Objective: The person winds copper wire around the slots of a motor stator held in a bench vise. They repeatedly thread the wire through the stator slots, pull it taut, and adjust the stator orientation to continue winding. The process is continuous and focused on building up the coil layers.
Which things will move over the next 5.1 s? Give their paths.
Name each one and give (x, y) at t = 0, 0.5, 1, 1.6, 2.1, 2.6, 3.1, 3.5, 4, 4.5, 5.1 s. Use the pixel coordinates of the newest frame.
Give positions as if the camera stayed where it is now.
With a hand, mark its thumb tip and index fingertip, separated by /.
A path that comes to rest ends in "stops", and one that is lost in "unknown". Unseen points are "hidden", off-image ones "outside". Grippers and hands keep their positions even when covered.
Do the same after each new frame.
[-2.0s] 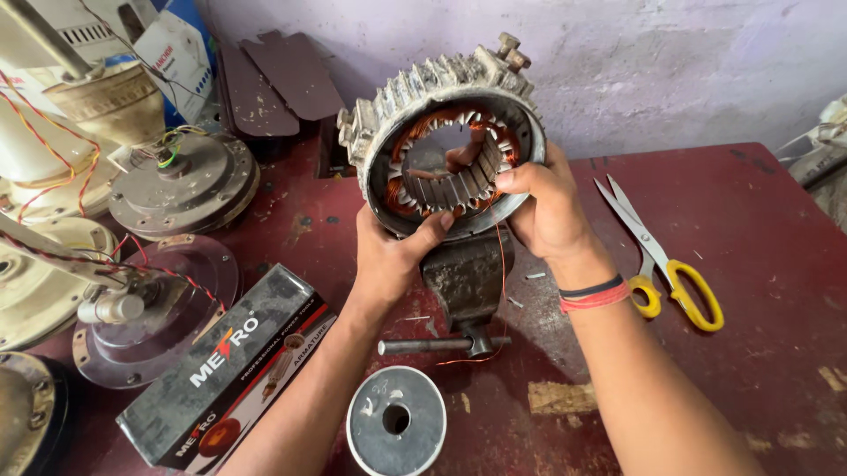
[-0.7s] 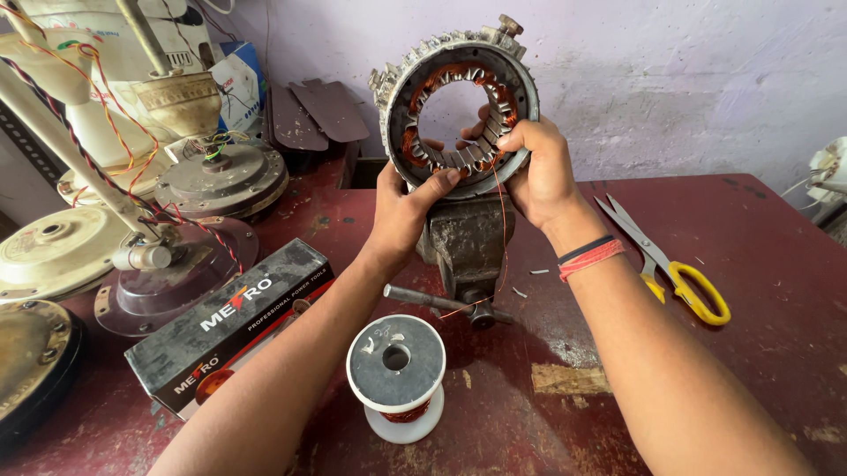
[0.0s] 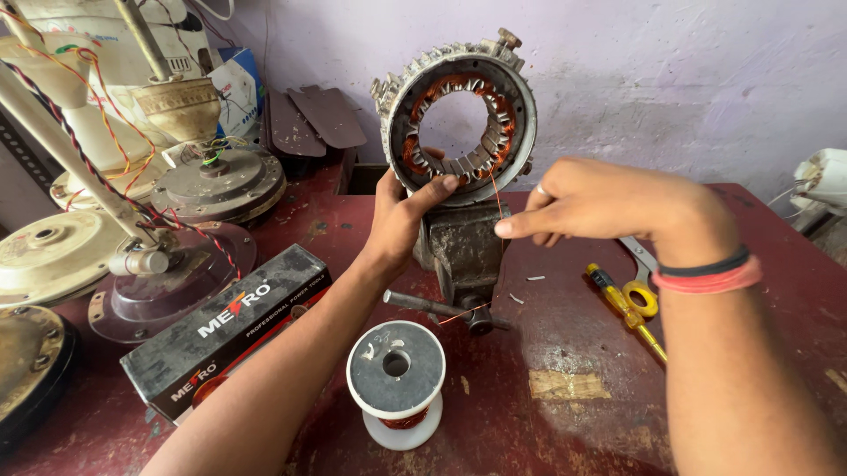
white spool of copper wire: (397, 382) (397, 382) (397, 382) (397, 382) (397, 382) (397, 382) (397, 382) (397, 382) (379, 389) (366, 398) (337, 310)
strand of copper wire: (500, 218) (503, 227) (502, 242) (475, 319) (479, 214) (452, 303) (455, 311) (468, 280) (484, 241) hidden hidden
left hand: (451, 181)/(440, 159) (457, 176)/(444, 161) (468, 190)/(448, 170) (467, 189)/(448, 168) (465, 187)/(449, 169) (467, 189)/(447, 167) (460, 188)/(447, 161) (249, 52)/(253, 64) (368, 301)/(410, 216) (348, 323)/(398, 225) (363, 282)/(386, 213)
right hand: (500, 232)/(536, 238) (495, 243)/(521, 251) (507, 261)/(492, 235) (488, 340)/(479, 332) (515, 208)/(476, 198) (475, 287)/(453, 292) (480, 308)/(429, 302) (418, 372)/(373, 269) (393, 401)/(352, 327) (390, 352)/(389, 329) (360, 257)/(368, 225)

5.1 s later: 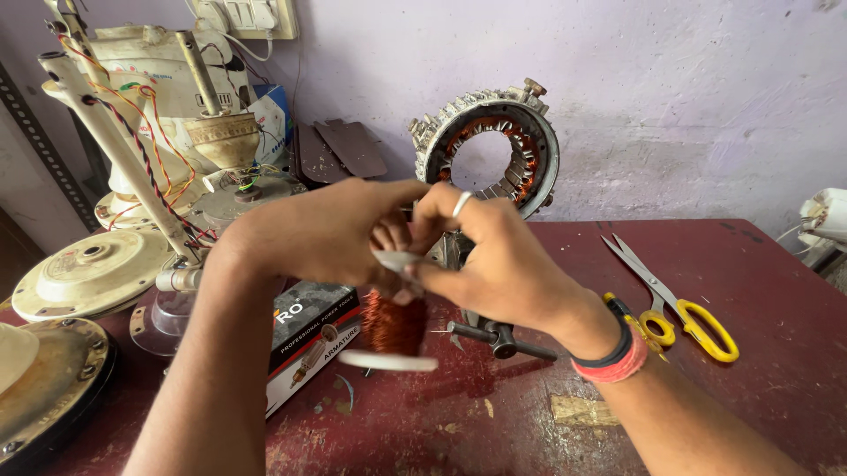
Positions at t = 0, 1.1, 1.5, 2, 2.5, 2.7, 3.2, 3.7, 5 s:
white spool of copper wire: (393, 317) (330, 234) (331, 245) (402, 340) (410, 367) stops
strand of copper wire: hidden (516, 188) (543, 287) (549, 352) (544, 351) (537, 332) (530, 333) (506, 401) (473, 361)
left hand: (410, 296)/(428, 235) (360, 184)/(384, 166) (355, 205)/(363, 174) (398, 328)/(405, 297) (444, 253)/(419, 139) (465, 233)/(453, 150) (486, 238)/(477, 180) (495, 218)/(477, 193) (489, 216)/(472, 184)
right hand: (408, 273)/(417, 245) (531, 169)/(526, 186) (537, 282)/(531, 282) (565, 335)/(524, 318) (542, 320)/(512, 309) (536, 315)/(512, 306) (531, 327)/(509, 325) (516, 385)/(498, 385) (504, 338)/(496, 347)

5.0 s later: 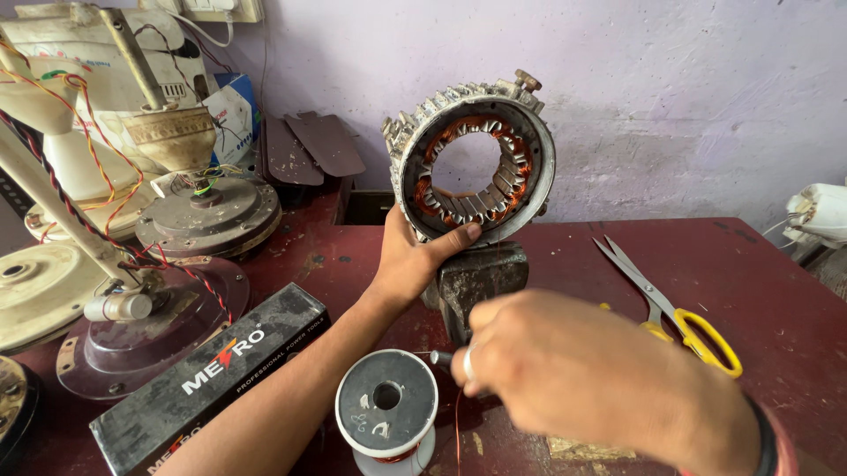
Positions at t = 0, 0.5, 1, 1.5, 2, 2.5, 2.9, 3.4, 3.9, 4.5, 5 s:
strand of copper wire: (458, 410) (483, 333) (503, 272) (470, 317) (534, 300) (539, 248) (530, 287) (525, 304) (581, 279) (548, 254) (543, 270)
left hand: (475, 229)/(455, 191) (475, 225)/(459, 195) (470, 235)/(454, 200) (471, 230)/(458, 202) (470, 213)/(457, 184) (488, 224)/(470, 182) (446, 225)/(445, 190) (505, 258)/(526, 230) (514, 264)/(508, 239) (507, 231)/(500, 219) (507, 225)/(501, 215)
right hand: (494, 385)/(485, 395) (531, 353)/(471, 349) (502, 251)/(491, 245) (504, 275)/(492, 275) outside (606, 256)/(544, 213) (560, 303)/(522, 272) (564, 318)/(527, 313) (531, 198)/(516, 188) (537, 144)/(534, 142) (535, 182)/(525, 132)

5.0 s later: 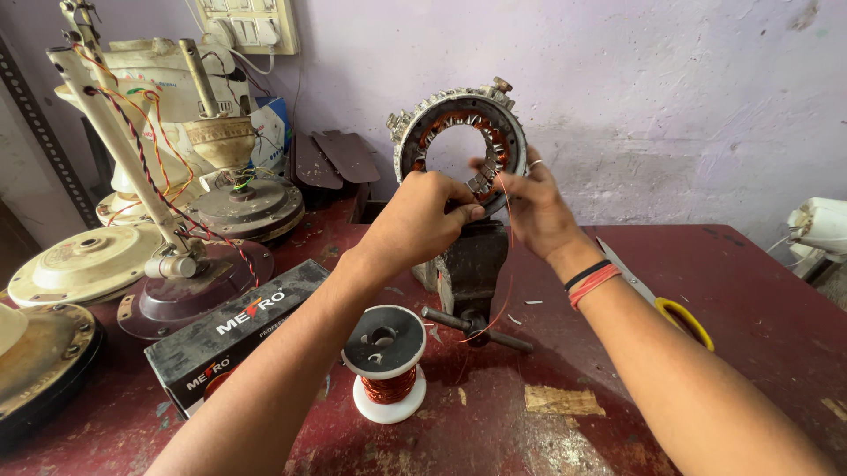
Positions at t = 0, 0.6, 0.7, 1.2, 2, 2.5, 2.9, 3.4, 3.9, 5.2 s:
strand of copper wire: (511, 251) (505, 262) (491, 266) (485, 265) (506, 278) (512, 284) (509, 284) (506, 281) (502, 252) (490, 256)
left hand: (478, 211)/(475, 205) (473, 197)/(468, 195) (463, 189)/(456, 191) (453, 180)/(437, 170) (448, 208)/(454, 179) (450, 212)/(458, 180) (458, 207)/(454, 187) (444, 204)/(454, 197) (427, 203)/(463, 176) (461, 196)/(449, 208)
right hand: (502, 179)/(501, 143) (481, 194)/(482, 172) (481, 197)/(481, 172) (476, 200)/(478, 179) (477, 197)/(478, 181) (476, 202)/(477, 179) (475, 200)/(475, 181) (473, 203)/(473, 180) (473, 204)/(472, 180) (490, 214)/(506, 207)

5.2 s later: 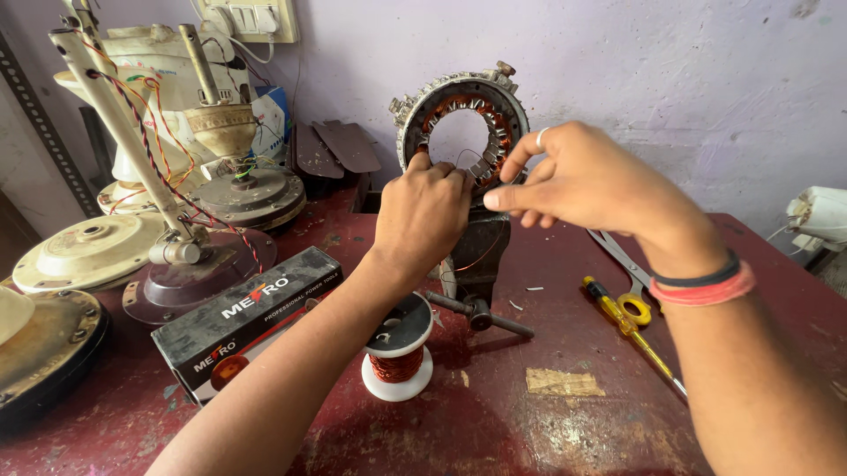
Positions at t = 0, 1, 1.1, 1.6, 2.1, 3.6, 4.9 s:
strand of copper wire: (495, 241) (493, 236) (495, 236) (492, 241) (494, 242) (456, 236) (452, 220)
left hand: (467, 181)/(455, 194) (470, 188)/(454, 189) (471, 194)/(451, 193) (374, 161)/(362, 128) (430, 195)/(426, 128) (469, 189)/(452, 167) (467, 191)/(439, 161)
right hand: (496, 198)/(512, 191) (501, 168)/(493, 157) (502, 171)/(492, 160) (504, 177)/(495, 169) (497, 175)/(489, 171) (494, 207)/(487, 190) (494, 203)/(495, 204)

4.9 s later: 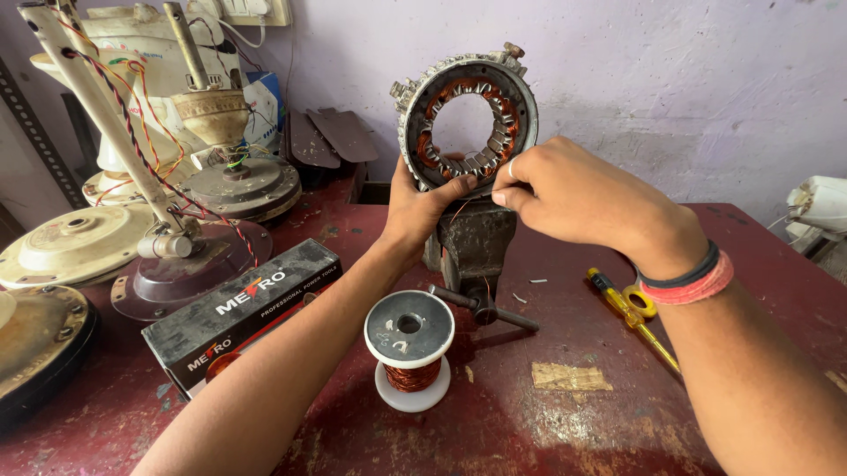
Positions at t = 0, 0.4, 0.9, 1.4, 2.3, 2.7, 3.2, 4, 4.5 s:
strand of copper wire: (457, 212) (460, 213) (469, 239) (451, 232) (470, 239) (475, 241) (474, 243) (474, 234) (477, 231)
right hand: (501, 193)/(501, 194) (498, 202)/(502, 207) (497, 261)/(506, 265) (487, 184)/(483, 183) (494, 165)/(488, 134) (488, 181)/(488, 140) (493, 165)/(488, 140) (483, 180)/(484, 146) (485, 183)/(487, 149)

